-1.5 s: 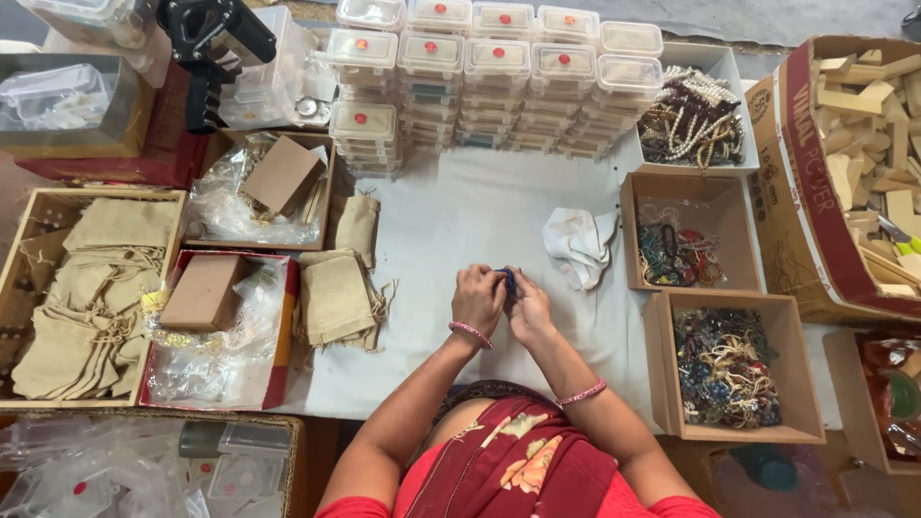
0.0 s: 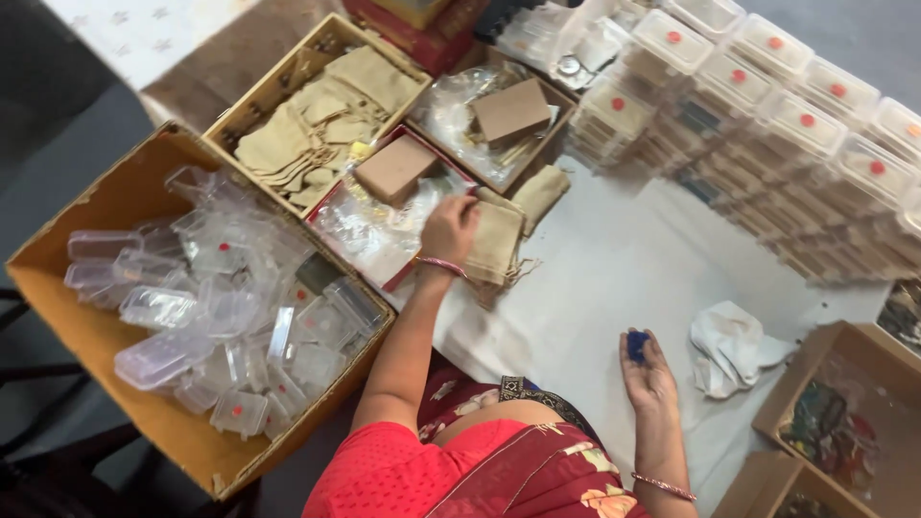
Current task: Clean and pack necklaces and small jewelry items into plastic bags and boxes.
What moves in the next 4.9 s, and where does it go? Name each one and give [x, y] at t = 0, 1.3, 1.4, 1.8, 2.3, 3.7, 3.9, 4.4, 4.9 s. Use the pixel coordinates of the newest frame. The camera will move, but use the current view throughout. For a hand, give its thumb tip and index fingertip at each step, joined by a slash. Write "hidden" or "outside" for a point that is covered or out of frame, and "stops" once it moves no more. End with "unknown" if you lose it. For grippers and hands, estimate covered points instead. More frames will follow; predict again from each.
blue bead necklace: [636, 345] [640, 344] [639, 343] [638, 344] [640, 343] [620, 338] [614, 343] stops
small clear plastic bag: hidden hidden hidden hidden [409, 227] [620, 323] [630, 325] stops
left hand: [476, 209]/[473, 201] [395, 245]/[410, 223] [402, 243]/[408, 225] [403, 231]/[407, 223] [405, 238]/[401, 232] [616, 318]/[619, 312] [625, 328]/[624, 323] [618, 320]/[621, 317] [624, 327]/[629, 323]
right hand: [651, 341]/[647, 331] [652, 339]/[648, 329] [653, 340]/[648, 329] [652, 339]/[647, 330] [654, 339]/[649, 329] [627, 328]/[629, 315] [630, 328]/[624, 318] [622, 335]/[616, 326] [630, 333]/[627, 324]

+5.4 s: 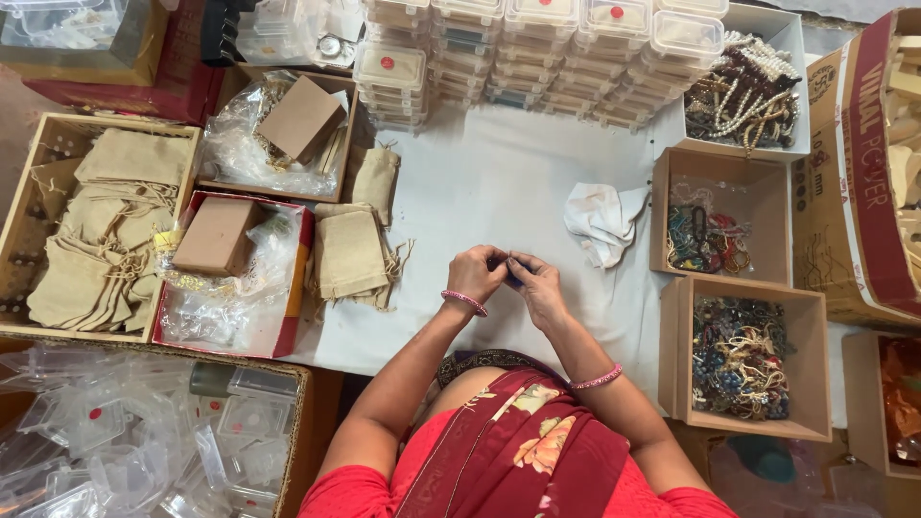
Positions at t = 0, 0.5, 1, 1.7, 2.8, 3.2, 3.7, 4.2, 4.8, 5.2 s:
blue bead necklace: [512, 278] [519, 277] [517, 278] [529, 255] [501, 265] [505, 263] [501, 263] [498, 264] [501, 259] [505, 260]
left hand: [504, 261]/[503, 256] [503, 261]/[498, 252] [500, 296]/[510, 248] [511, 273]/[503, 248] [514, 272]/[504, 244] [505, 267]/[499, 251] [502, 272]/[503, 256] [507, 265]/[499, 251] [492, 247]/[499, 245] [496, 249]/[500, 252]
right hand: [514, 261]/[507, 254] [517, 261]/[511, 258] [516, 262]/[509, 261] [514, 247]/[515, 236] [501, 266]/[503, 257] [507, 268]/[500, 251] [501, 270]/[501, 265] [498, 268]/[495, 257] [514, 257]/[508, 247] [501, 272]/[508, 255]

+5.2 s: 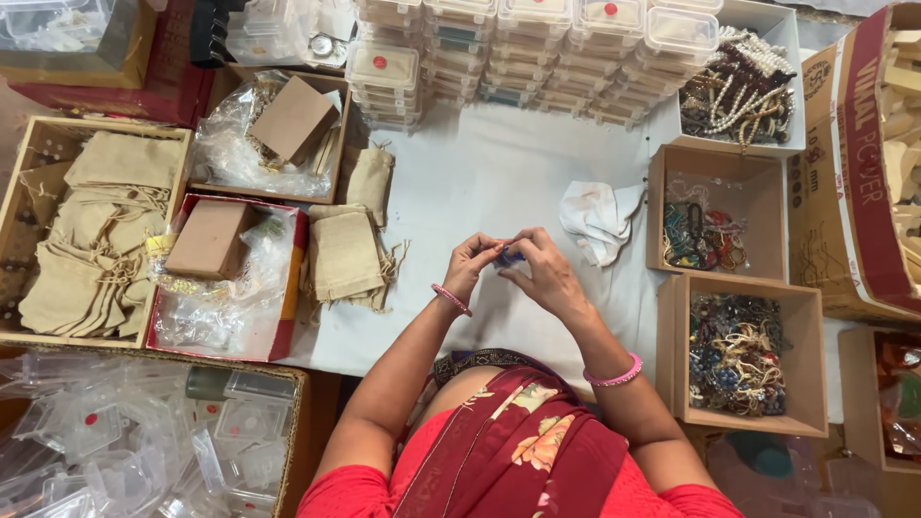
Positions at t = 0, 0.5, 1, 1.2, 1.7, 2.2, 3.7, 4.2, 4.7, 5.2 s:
beige drawstring pouch: [345, 252] [345, 252] [345, 252] [345, 252] [345, 252] [345, 252] [475, 241] [478, 226] [512, 263] [507, 289]
left hand: [499, 247]/[502, 249] [497, 241]/[504, 240] [506, 263]/[505, 249] [510, 271]/[508, 239] [502, 262]/[502, 243] [484, 271]/[467, 247] [498, 247]/[493, 251] [512, 249]/[504, 245] [522, 274]/[518, 244] [506, 264]/[513, 248]
right hand: [504, 270]/[510, 253] [514, 259]/[525, 237] [516, 255]/[519, 236] [516, 257]/[520, 242] [513, 269]/[517, 247] [529, 255]/[535, 247] [525, 265]/[534, 262] [518, 273]/[527, 257] [527, 263]/[533, 257] [530, 279]/[533, 267]

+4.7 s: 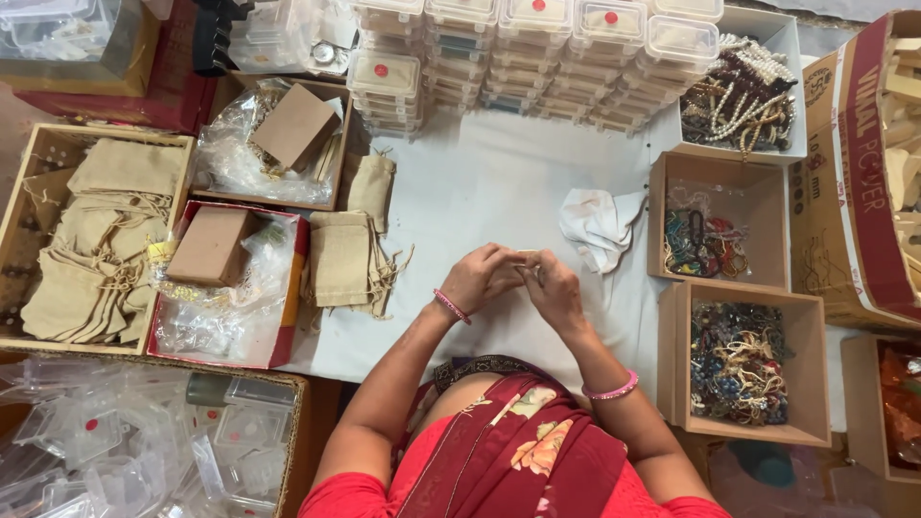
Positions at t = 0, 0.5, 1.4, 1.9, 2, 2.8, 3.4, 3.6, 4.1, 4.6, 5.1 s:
beige drawstring pouch: [509, 269] [504, 296] [497, 255] [497, 255] [497, 255] [509, 249] [505, 253] [508, 267] [518, 281] [524, 284] [607, 255]
white cleaning cloth: [599, 226] [599, 226] [508, 221] [523, 201] [524, 176] stops
left hand: [520, 280]/[516, 251] [504, 270]/[511, 255] [485, 290]/[478, 247] [481, 290]/[480, 258] [479, 292]/[480, 257] [481, 277]/[484, 267] [495, 300]/[494, 284] [492, 300]/[500, 284] [511, 271]/[513, 261] [510, 291]/[512, 277] [505, 267]/[508, 254]
right hand: [525, 269]/[532, 264] [528, 285]/[531, 274] [524, 254]/[508, 238] [549, 238]/[537, 227] [540, 244]/[539, 222] [504, 287]/[501, 284] [510, 300]/[505, 285] [513, 293]/[511, 286] [533, 276]/[535, 268] [513, 297]/[521, 282] [611, 269]/[617, 252]

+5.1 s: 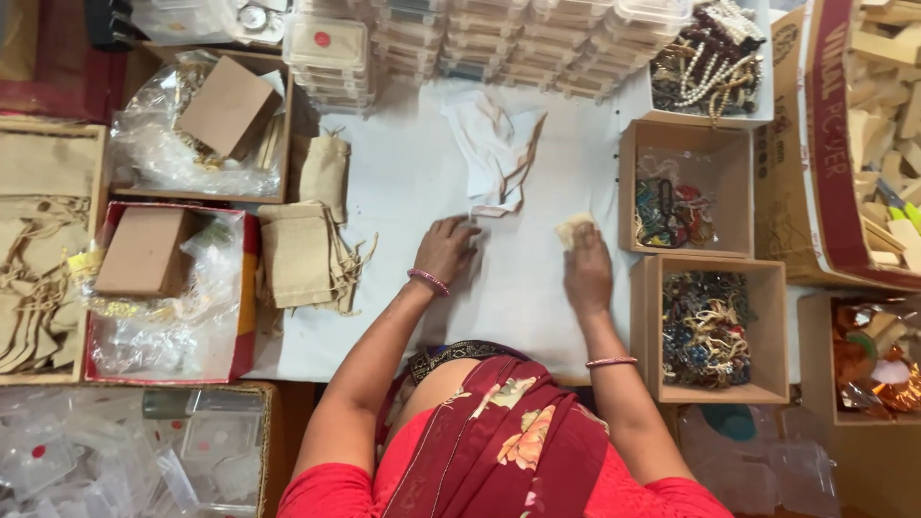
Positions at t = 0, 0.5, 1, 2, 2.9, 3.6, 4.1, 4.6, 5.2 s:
white cleaning cloth: [494, 151] [502, 214] [472, 244] [421, 302] [488, 263] [510, 246] [515, 244] [495, 258] [489, 246]
clear plastic box with red sticker: hidden hidden hidden hidden [71, 427] [480, 253] [481, 250] [491, 244] [493, 242]
left hand: [473, 251]/[476, 237] [511, 303]/[505, 299] [472, 261]/[476, 226] [406, 309]/[392, 282] [73, 447]/[12, 483] [476, 280]/[458, 219] [476, 279]/[456, 219] [463, 263]/[462, 219] [466, 268]/[465, 222]
right hand: [580, 244]/[585, 227] [532, 249]/[538, 231] [495, 260]/[490, 245] [428, 303]/[417, 280] [497, 258]/[492, 236] [501, 257]/[492, 244] [505, 259]/[498, 246] [482, 287]/[466, 275] [472, 262]/[466, 247]

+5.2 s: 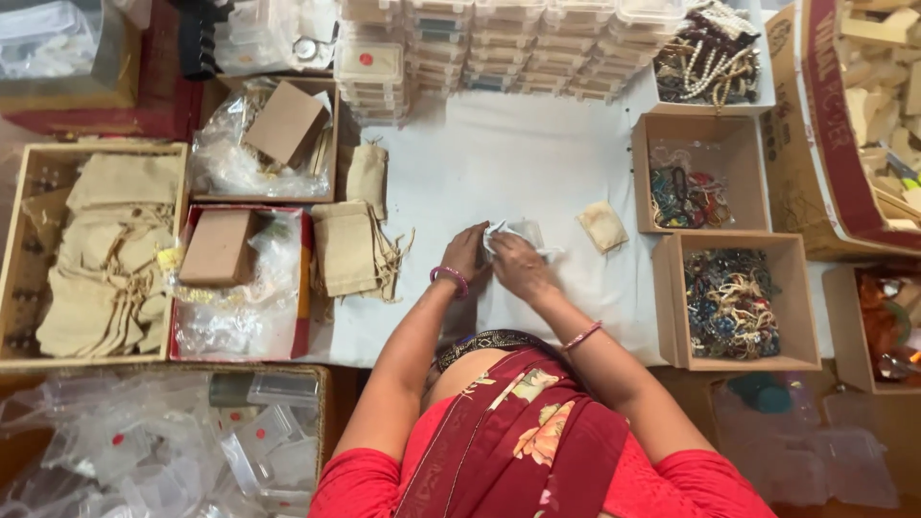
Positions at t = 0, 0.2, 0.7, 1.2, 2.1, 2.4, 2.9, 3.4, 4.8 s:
white cleaning cloth: [511, 239] [526, 234] [517, 246] [508, 253] [513, 245] [551, 227] [523, 220] [521, 211] [544, 241]
clear plastic box with red sticker: [514, 239] [506, 242] [509, 244] [502, 247] [505, 239] [502, 238] [495, 234] stops
left hand: [490, 265]/[486, 221] [496, 270]/[484, 222] [493, 273]/[482, 228] [483, 273]/[477, 229] [492, 267]/[477, 221] [480, 260]/[482, 225] [493, 267]/[479, 221] [487, 262]/[467, 209] [483, 259]/[470, 210]
right hand: [495, 256]/[489, 241] [515, 259]/[517, 229] [506, 264]/[492, 242] [505, 276]/[498, 247] [503, 273]/[488, 251] [547, 253]/[535, 234] [520, 233]/[506, 219] [505, 229]/[497, 217] [517, 251]/[518, 243]

